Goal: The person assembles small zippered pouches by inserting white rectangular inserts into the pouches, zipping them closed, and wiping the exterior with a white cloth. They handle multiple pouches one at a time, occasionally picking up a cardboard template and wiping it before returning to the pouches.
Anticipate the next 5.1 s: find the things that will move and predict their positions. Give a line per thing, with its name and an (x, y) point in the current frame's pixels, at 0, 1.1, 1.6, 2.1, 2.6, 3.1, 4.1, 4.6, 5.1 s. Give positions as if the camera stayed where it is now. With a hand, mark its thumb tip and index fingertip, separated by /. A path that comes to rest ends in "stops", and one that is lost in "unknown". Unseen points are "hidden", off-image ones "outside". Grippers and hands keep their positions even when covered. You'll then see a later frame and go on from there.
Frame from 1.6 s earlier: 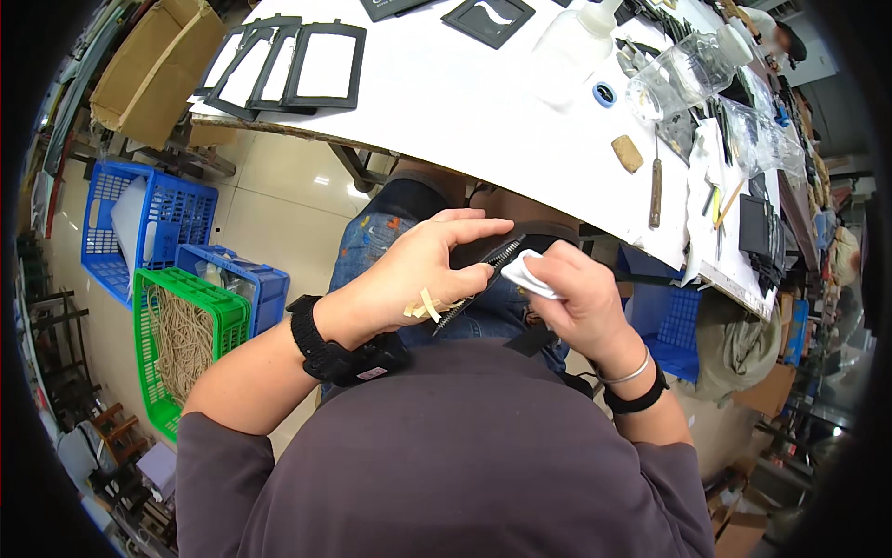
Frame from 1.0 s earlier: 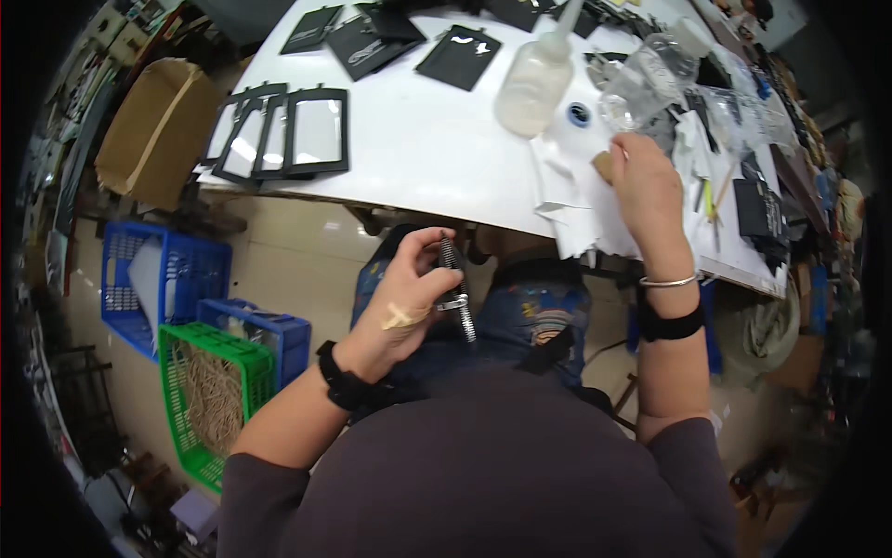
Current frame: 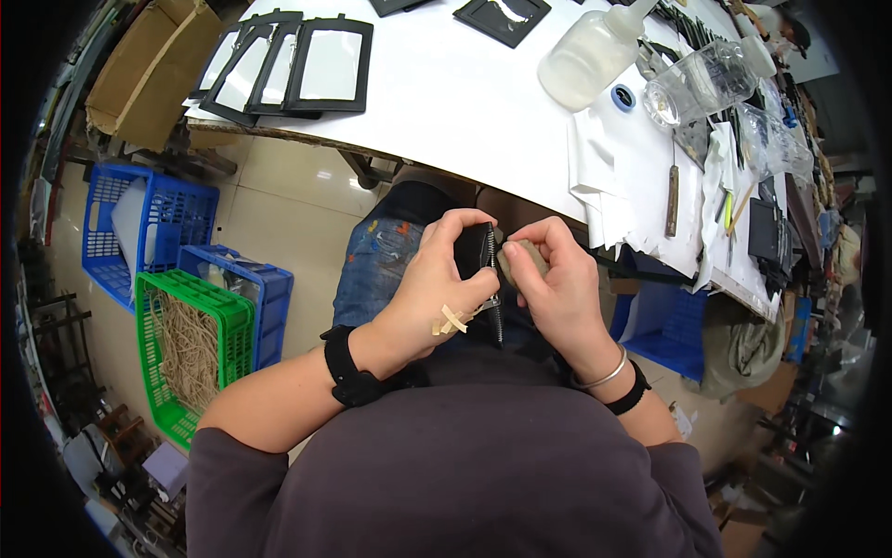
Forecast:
black zippered pouch with window: (488, 279) (495, 283) (496, 286) (499, 288) (493, 287) (493, 272) (479, 257) (477, 268) (470, 265)
small tan block: (521, 262) (526, 284) (530, 306) (534, 281) (528, 315) (544, 322) (644, 165) stops
left hand: (493, 277)/(490, 228) (495, 285)/(501, 240) (495, 290)/(501, 243) (498, 289)/(507, 241) (491, 282)/(499, 232) (502, 267)/(509, 212) (483, 257)/(487, 198) (480, 265)/(484, 200) (477, 251)/(480, 190)
right hand: (509, 249)/(520, 249) (518, 271)/(526, 268) (518, 299)/(530, 290) (525, 273)/(537, 265) (518, 301)/(532, 295) (535, 309)/(545, 300) (498, 276)/(513, 279) (494, 274)/(502, 284) (498, 280)/(501, 292)

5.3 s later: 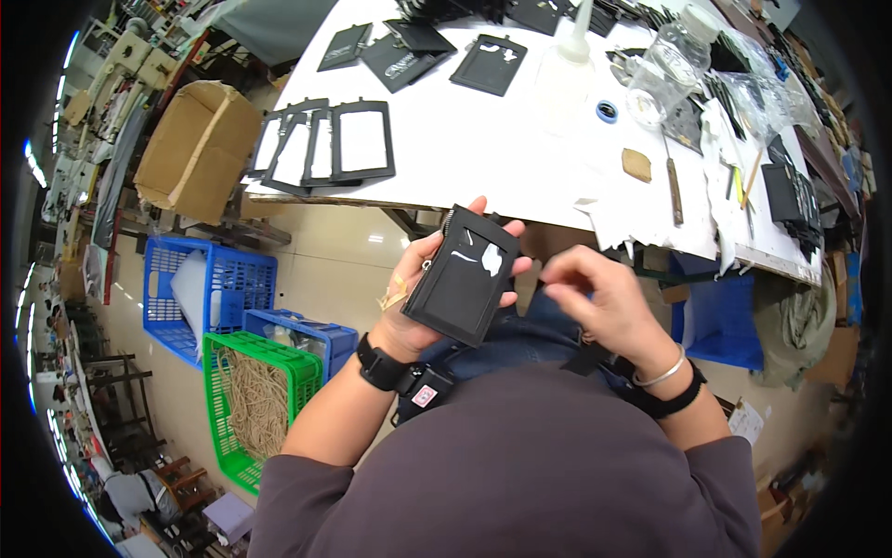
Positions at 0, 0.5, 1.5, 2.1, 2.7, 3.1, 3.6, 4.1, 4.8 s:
black zippered pouch with window: (463, 275) (462, 276) (536, 318) (549, 326) (559, 330) (570, 293) (567, 287) (537, 291) (534, 338)
white rectangular insert card: hidden hidden (685, 64) (685, 64) (685, 64) (685, 64) (664, 60) (702, 41) (616, 278)
left hand: (438, 227)/(484, 199) (438, 223)/(491, 203) (529, 264)/(544, 298) (563, 297)/(566, 312) (563, 333)/(567, 315) (571, 318)/(587, 275) (564, 301)/(579, 262) (545, 250)/(554, 257) (530, 252)/(577, 321)
right hand: (552, 287)/(554, 280) (561, 278)/(576, 274) (564, 301)/(572, 289) (579, 324)/(583, 303) (579, 357)/(559, 321) (649, 309)/(628, 276) (668, 83)/(683, 88) (706, 63)/(702, 65) (648, 256)/(628, 244)

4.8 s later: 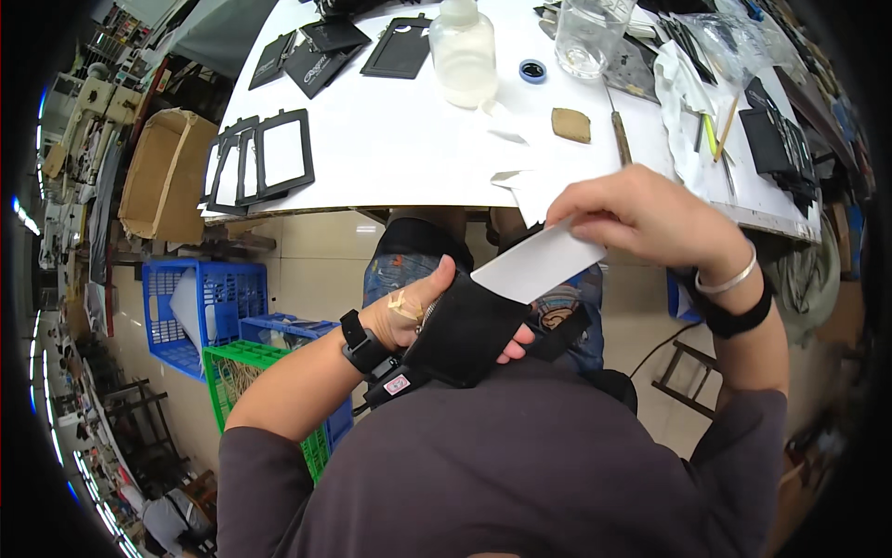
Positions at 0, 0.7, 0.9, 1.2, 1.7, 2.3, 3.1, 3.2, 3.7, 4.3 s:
black zippered pouch with window: (464, 331) (470, 328) (471, 328) (472, 324) (472, 330) (460, 311) (460, 322) (458, 318) (435, 292) (415, 277)
white rectangular insert card: (538, 262) (520, 266) (513, 270) (491, 302) (484, 322) (465, 307) (461, 327) (460, 323) (435, 296) (418, 281)
left hand: (439, 243)/(522, 307) (463, 241)/(534, 303) (458, 237)/(531, 303) (457, 233)/(534, 286) (462, 240)/(533, 297) (437, 222)/(513, 267) (445, 238)/(510, 261) (437, 234)/(510, 261) (414, 285)/(434, 269) (374, 256)/(427, 254)
right hand: (584, 231)/(558, 220) (541, 232)/(526, 219) (536, 237)/(543, 232) (526, 264)/(532, 266) (525, 281)/(527, 280) (517, 268)/(503, 253) (501, 295)/(506, 288) (493, 289)/(499, 285) (469, 247)/(464, 248) (445, 358)/(422, 334)

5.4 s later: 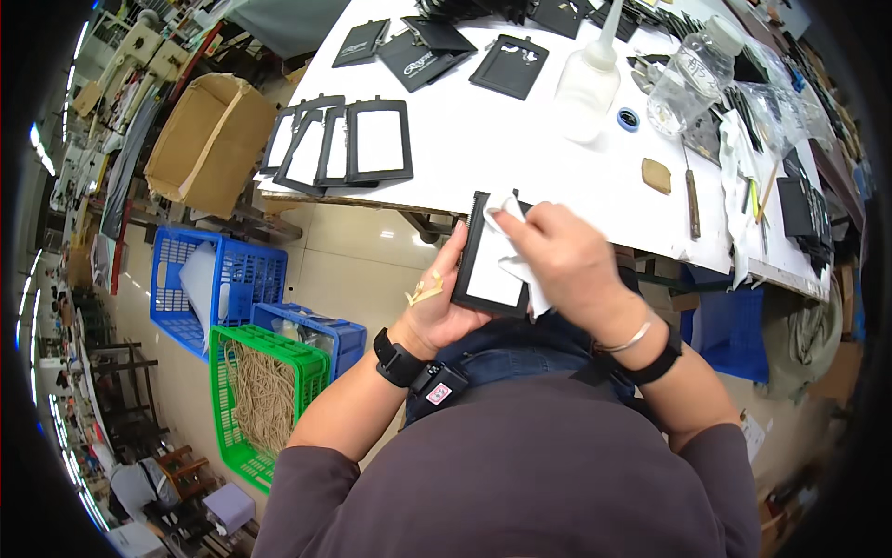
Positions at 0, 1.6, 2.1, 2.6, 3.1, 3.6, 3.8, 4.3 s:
black zippered pouch with window: (495, 257) (498, 337) (514, 365) (530, 367) (532, 364) (527, 370) (526, 362) (497, 301)
white wiping cloth: (513, 244) (531, 296) (576, 355) (587, 345) (592, 320) (590, 333) (579, 322) (604, 260)
white rectangular insert card: (492, 268) (500, 345) (516, 370) (529, 372) (527, 369) (519, 374) (526, 366) (498, 305)
left hand: (449, 226)/(513, 225) (493, 308)/(527, 293) (546, 325)/(556, 358) (567, 334)/(563, 380) (572, 321)/(569, 375) (574, 325)/(561, 376) (560, 303)/(571, 366) (460, 238)/(527, 251)
right hand: (530, 248)/(510, 221) (542, 310)/(550, 290) (574, 350)/(569, 337) (601, 366)/(575, 379) (592, 373)/(578, 378) (572, 398)/(570, 408) (588, 373)/(576, 372) (601, 291)/(586, 267)

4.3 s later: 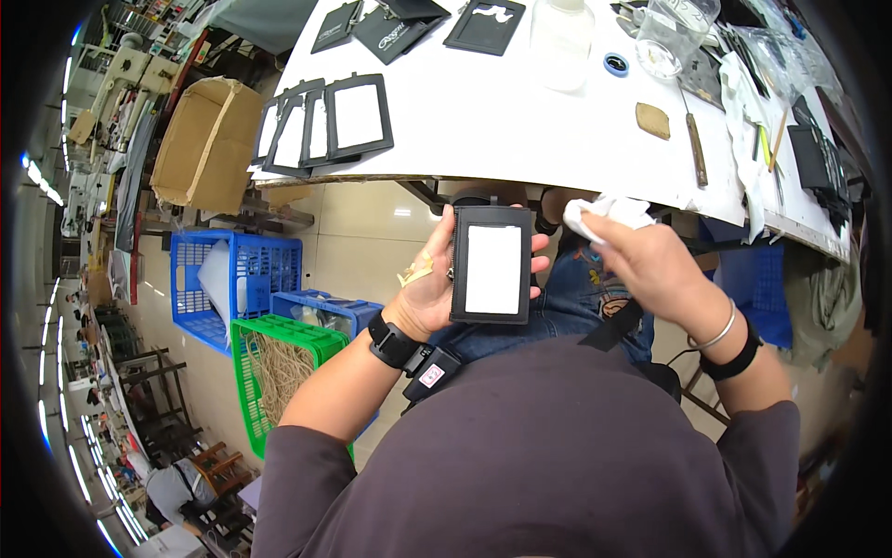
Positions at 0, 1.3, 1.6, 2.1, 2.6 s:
black zippered pouch with window: (492, 265) (473, 214) (462, 212) (538, 166) (612, 168)
white wiping cloth: (606, 215) (559, 143) stops
white rectangular insert card: (493, 269) (481, 216) (468, 202) hidden hidden
left hand: (447, 203)/(520, 210) (392, 182)/(451, 152) (409, 190)/(435, 148) (566, 210)/(485, 90) (639, 218)/(593, 90)
right hand: (601, 247)/(582, 221) (532, 270)/(506, 221) (539, 264)/(506, 227) (563, 236)/(597, 233) (647, 302)/(659, 289)

